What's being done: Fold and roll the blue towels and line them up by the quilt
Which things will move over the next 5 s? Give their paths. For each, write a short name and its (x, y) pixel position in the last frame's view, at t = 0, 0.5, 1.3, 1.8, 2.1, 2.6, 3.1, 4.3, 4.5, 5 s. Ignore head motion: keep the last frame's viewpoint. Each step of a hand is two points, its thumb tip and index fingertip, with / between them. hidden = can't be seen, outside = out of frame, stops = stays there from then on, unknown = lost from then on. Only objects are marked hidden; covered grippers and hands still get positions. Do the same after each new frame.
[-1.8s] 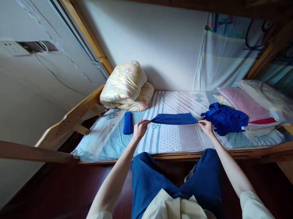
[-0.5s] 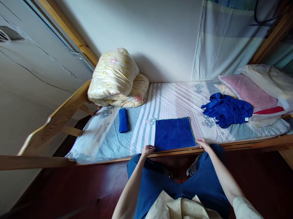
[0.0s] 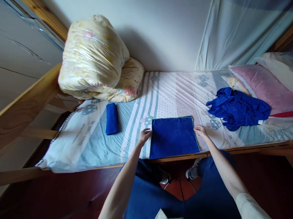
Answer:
blue towel with green trim: (174, 137) (173, 138) (173, 137) (172, 130) (172, 129) (172, 129) (172, 129) (172, 137) stops
left hand: (152, 130)/(151, 129) (153, 119)/(154, 119) (151, 122)/(153, 122) (150, 115)/(151, 113) (162, 123)/(160, 116) (164, 137)/(162, 129) (161, 143)/(159, 134) (147, 155)/(147, 153) (147, 158)/(146, 155) (148, 154)/(149, 152)
right hand: (193, 129)/(194, 127) (191, 119)/(190, 118) (191, 117)/(189, 116) (189, 112)/(188, 112) (178, 122)/(178, 115) (180, 135)/(180, 127) (186, 137)/(188, 129) (196, 147)/(199, 151) (195, 149)/(199, 150) (196, 147)/(197, 147)

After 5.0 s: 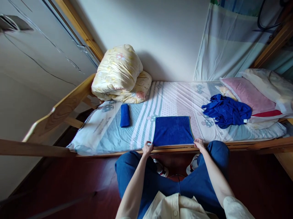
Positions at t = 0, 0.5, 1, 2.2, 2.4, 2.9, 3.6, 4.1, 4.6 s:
left hand: (152, 145)/(153, 144) (154, 145)/(155, 142) (155, 138)/(155, 138) (153, 138)/(154, 140) (153, 138)/(154, 141) (152, 138)/(153, 142) (157, 140)/(159, 137) (156, 146)/(159, 138) (156, 142)/(160, 140)
right hand: (192, 141)/(193, 141) (193, 142)/(192, 140) (190, 135)/(191, 134) (193, 137)/(193, 138) (194, 137)/(193, 138) (193, 137)/(193, 137) (193, 135)/(190, 132) (189, 142)/(185, 137) (190, 138)/(186, 137)

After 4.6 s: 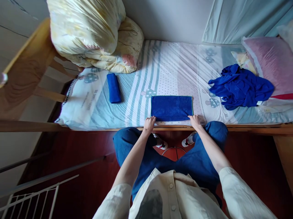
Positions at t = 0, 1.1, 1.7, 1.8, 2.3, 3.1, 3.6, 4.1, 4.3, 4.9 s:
blue towel with green trim: (172, 108) (170, 112) (171, 112) (170, 112) (170, 113) (171, 112) (171, 112) (171, 114) stops
left hand: (154, 120)/(157, 118) (151, 119)/(151, 118) stops
right hand: (190, 118)/(187, 117) (188, 114)/(190, 114) (190, 115)/(193, 118) (190, 115)/(193, 118) (190, 114)/(191, 118) (191, 118)/(189, 113) (191, 119)/(186, 116) (192, 119)/(189, 118) (190, 116)/(189, 114) (189, 113)/(193, 116)

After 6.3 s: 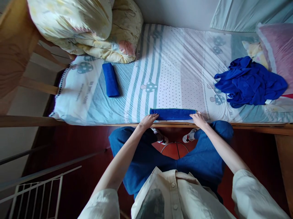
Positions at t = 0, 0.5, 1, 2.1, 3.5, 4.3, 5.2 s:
blue towel with green trim: (174, 114) (173, 113) (173, 113) (174, 112) (87, 70) (92, 77) (107, 86)
left hand: (151, 120)/(160, 115) (151, 114)/(151, 110) (150, 110)/(150, 109) (154, 112)/(152, 114) (109, 93)/(105, 92) (108, 98)/(103, 96) (107, 116)/(101, 111)
right hand: (193, 118)/(187, 115) (192, 113)/(192, 111) (191, 110)/(195, 113) (161, 114)/(161, 109) (31, 69)/(51, 67) (58, 82)/(68, 75) (121, 93)/(130, 76)

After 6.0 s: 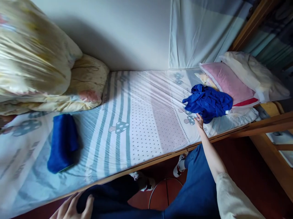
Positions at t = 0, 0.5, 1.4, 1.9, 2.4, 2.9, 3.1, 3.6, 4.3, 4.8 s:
long blue towel: hidden (200, 97) (164, 168) (153, 205) outside outside outside outside outside (102, 211)
right hand: (194, 117)/(196, 113) (196, 95)/(195, 93) (173, 170)/(172, 149) (165, 178)/(164, 156) (172, 191)/(167, 182) outside outside (202, 209)/(204, 200) (221, 190)/(218, 183) (235, 132)/(231, 132)

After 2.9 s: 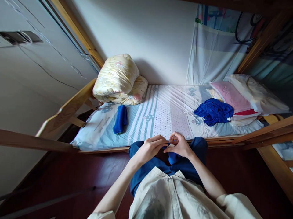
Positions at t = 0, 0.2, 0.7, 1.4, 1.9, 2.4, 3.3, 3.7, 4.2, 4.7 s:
long blue towel: (170, 153) (167, 152) (145, 145) (147, 145) (155, 122) (157, 129) (160, 113) (163, 123) (163, 126) (161, 126)
left hand: (166, 142)/(170, 144) (158, 144)/(161, 146) (104, 127)/(108, 127) unknown
right hand: (163, 151)/(168, 141) (168, 156)/(171, 152) (191, 157)/(194, 157) (203, 149)/(204, 150) (215, 118)/(214, 119) (211, 117)/(212, 119) (196, 117)/(194, 118) (194, 132)/(191, 132) (195, 135)/(193, 136) (158, 127)/(159, 123)

